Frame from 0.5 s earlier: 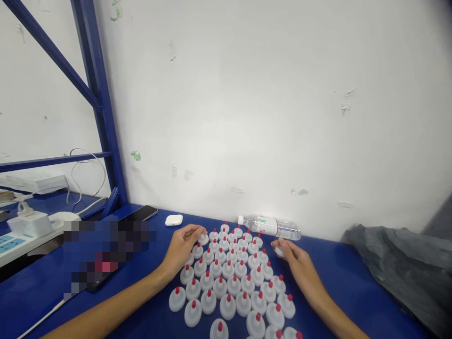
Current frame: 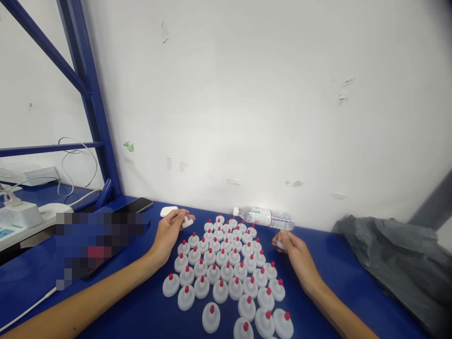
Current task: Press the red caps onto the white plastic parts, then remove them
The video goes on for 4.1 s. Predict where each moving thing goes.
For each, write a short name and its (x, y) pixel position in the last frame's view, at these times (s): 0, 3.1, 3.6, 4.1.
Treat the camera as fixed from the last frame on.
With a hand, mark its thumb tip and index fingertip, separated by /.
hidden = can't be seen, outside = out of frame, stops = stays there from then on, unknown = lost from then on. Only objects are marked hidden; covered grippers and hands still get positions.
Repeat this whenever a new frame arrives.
right hand: (279, 229)/(276, 244) (271, 242)/(268, 242) (272, 243)/(267, 243) (270, 247)/(266, 248)

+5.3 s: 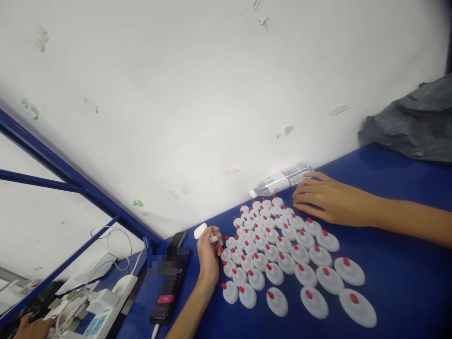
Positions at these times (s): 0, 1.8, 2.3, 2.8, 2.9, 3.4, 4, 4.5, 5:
white plastic nozzle lid: (213, 239) (275, 279) (271, 288) (317, 169) (310, 180) (313, 213) (311, 223) stops
white plastic nozzle lid: (277, 301) (277, 301) (277, 301) (277, 301) (277, 301) (277, 301) (277, 301) (277, 302) (276, 280)
small red cap: (270, 295) (270, 295) (270, 295) (270, 295) (270, 295) (270, 295) hidden hidden (264, 269)
right hand: (298, 207)/(295, 210) (282, 291)/(266, 269) (284, 280)/(267, 276) (315, 169)/(306, 168) (313, 177)/(305, 179) (305, 206)/(311, 206) (281, 266)/(270, 279) (293, 215)/(288, 214) (291, 233)/(282, 223)

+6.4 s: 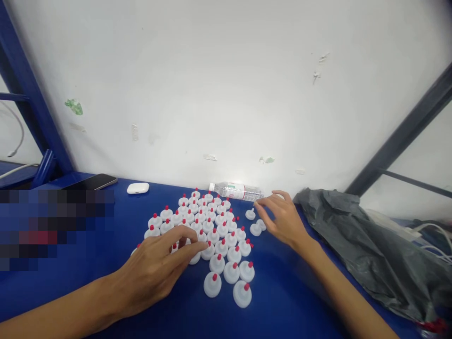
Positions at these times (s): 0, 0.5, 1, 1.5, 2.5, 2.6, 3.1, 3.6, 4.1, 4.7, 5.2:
white plastic nozzle lid: (213, 284) (213, 284) (206, 290) (214, 262) (210, 262) (208, 250) (249, 213) (253, 228) (261, 225) (274, 249) (274, 249)
white plastic nozzle lid: hidden hidden hidden hidden hidden hidden hidden hidden (242, 228) (231, 242) (214, 275)
small red cap: (215, 278) (215, 278) (207, 282) (205, 278) (203, 271) hidden hidden hidden hidden hidden hidden
left hand: (188, 249)/(207, 244) (198, 262)/(207, 247) (203, 286)/(213, 280) (195, 272)/(200, 274) (198, 266)/(193, 273) (189, 254)/(181, 278) (155, 192)/(155, 195) (142, 208)/(153, 206) (145, 200)/(156, 197) (190, 242)/(198, 231) (194, 275)/(196, 282)
right hand: (256, 207)/(254, 209) (218, 256)/(207, 256) (246, 216)/(246, 217) (226, 261)/(209, 239) (205, 273)/(201, 253) (219, 249)/(212, 235) (250, 217)/(246, 212) (248, 228)/(242, 228) (244, 219)/(243, 223) (227, 238)/(228, 229) (195, 321)/(205, 268)

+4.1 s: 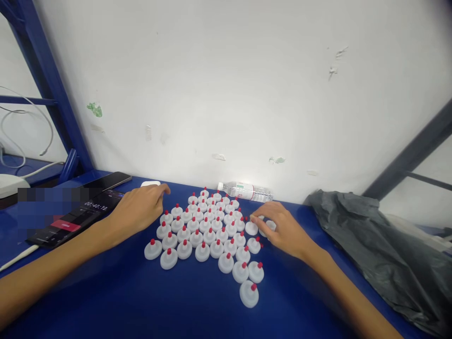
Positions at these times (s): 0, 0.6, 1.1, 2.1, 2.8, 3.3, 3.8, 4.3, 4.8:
white plastic nozzle lid: (265, 230) (265, 230) (265, 230) (265, 230) (268, 235) (271, 237) stops
white plastic nozzle lid: (270, 225) (288, 249) stops
white plastic nozzle lid: (251, 228) (241, 241) (224, 273) (251, 227) stops
small red cap: hidden hidden hidden hidden (271, 252) (272, 270) (267, 226) hidden hidden
left hand: (157, 197)/(167, 195) (200, 238)/(208, 228) (204, 271)/(207, 278) (151, 212)/(152, 212) (149, 215)/(156, 210) unknown
right hand: (253, 219)/(252, 223) (237, 236)/(238, 228) (208, 315)/(216, 265) (255, 219)/(255, 220) (264, 243)/(263, 236) (277, 280)/(270, 267) (267, 228)/(268, 232) (263, 223)/(258, 222) (263, 222)/(256, 222)

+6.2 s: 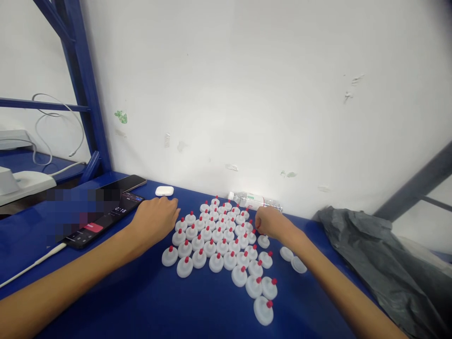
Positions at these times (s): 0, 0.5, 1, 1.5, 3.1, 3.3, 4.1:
white plastic nozzle lid: (263, 311) (263, 311) hidden hidden hidden (217, 289) (221, 244)
small red cap: (269, 304) (269, 304) hidden hidden hidden (220, 291) hidden
left hand: (176, 208)/(169, 214) (167, 196)/(160, 192) (166, 199)/(163, 189) (164, 208)/(163, 199) (217, 313)/(200, 312) (212, 295)/(203, 303) (188, 240)/(178, 267)
right hand: (250, 230)/(251, 223) (231, 209)/(230, 209) unknown

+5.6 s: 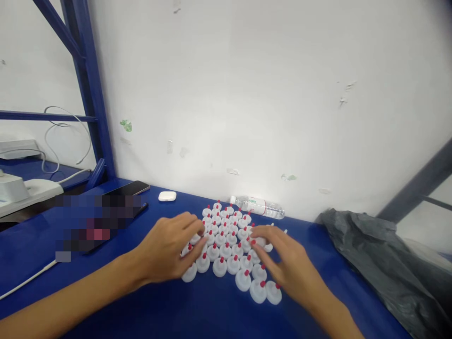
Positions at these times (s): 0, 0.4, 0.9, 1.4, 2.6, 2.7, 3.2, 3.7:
white plastic nozzle lid: (259, 243) (233, 277) (231, 276) (277, 251) (275, 262) stops
white plastic nozzle lid: (273, 293) (273, 293) (273, 293) (273, 293) (246, 314) (242, 323) (282, 239) (276, 232)
small red cap: (253, 242) (222, 275) hidden hidden hidden hidden hidden hidden
small red cap: (278, 285) (278, 285) (278, 285) (278, 285) (233, 302) hidden hidden hidden
left hand: (202, 237)/(198, 241) (219, 278)/(216, 283) (217, 278)/(212, 297) (181, 214)/(174, 225) (230, 317)/(227, 299) (224, 322)/(224, 319) (190, 216)/(184, 231) (178, 216)/(179, 220)
right hand: (256, 246)/(251, 239) (222, 304)/(226, 263) (225, 281)/(224, 263) (279, 246)/(278, 247) (235, 331)/(242, 284) outside/(235, 294) (280, 235)/(282, 238) (280, 232)/(276, 231)

